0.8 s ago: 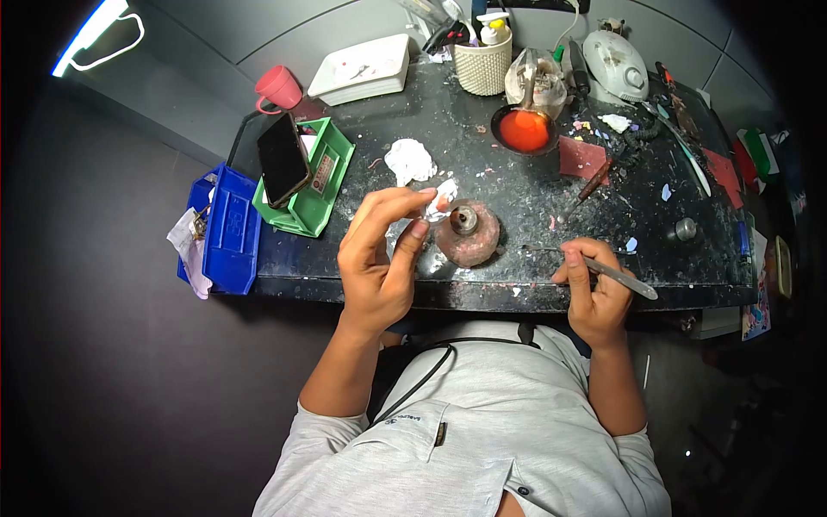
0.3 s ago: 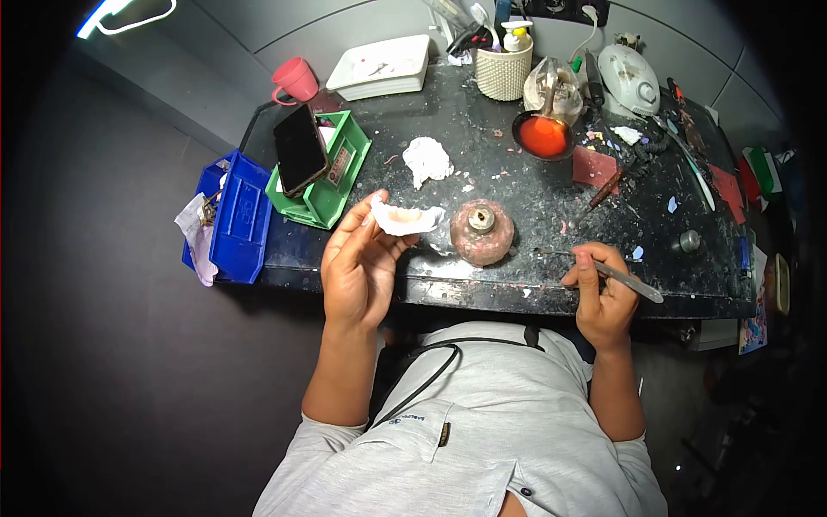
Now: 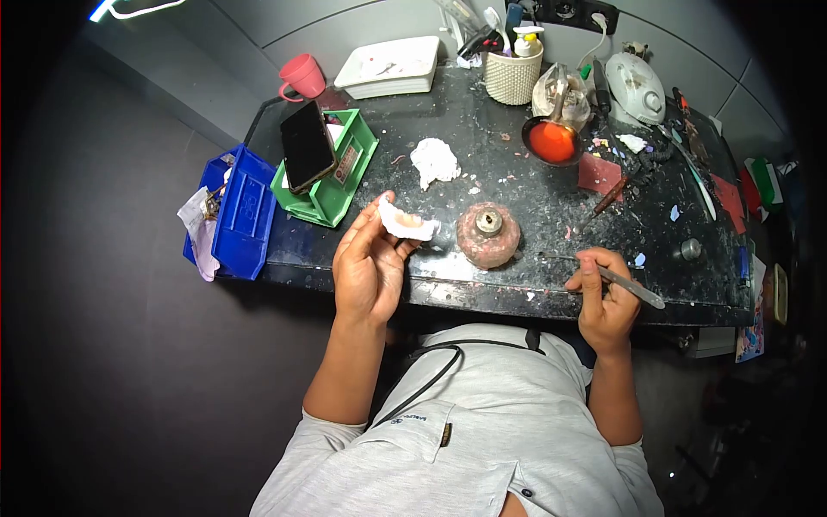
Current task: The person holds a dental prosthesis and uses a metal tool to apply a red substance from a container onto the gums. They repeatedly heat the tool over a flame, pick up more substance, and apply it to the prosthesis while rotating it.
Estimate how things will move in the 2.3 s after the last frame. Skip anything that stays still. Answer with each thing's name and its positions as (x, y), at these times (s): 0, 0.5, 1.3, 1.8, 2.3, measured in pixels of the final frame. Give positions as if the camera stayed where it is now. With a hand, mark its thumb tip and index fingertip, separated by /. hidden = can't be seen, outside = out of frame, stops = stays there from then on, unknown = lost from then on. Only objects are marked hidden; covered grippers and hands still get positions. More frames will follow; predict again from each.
white dental cast with pink prosthesis: (407, 222) (407, 232) (419, 220) (438, 220) (462, 204)
left hand: (372, 216)/(386, 194) (380, 211)/(401, 200) (441, 248)/(412, 194) (452, 256)/(431, 189) (466, 241)/(460, 174)

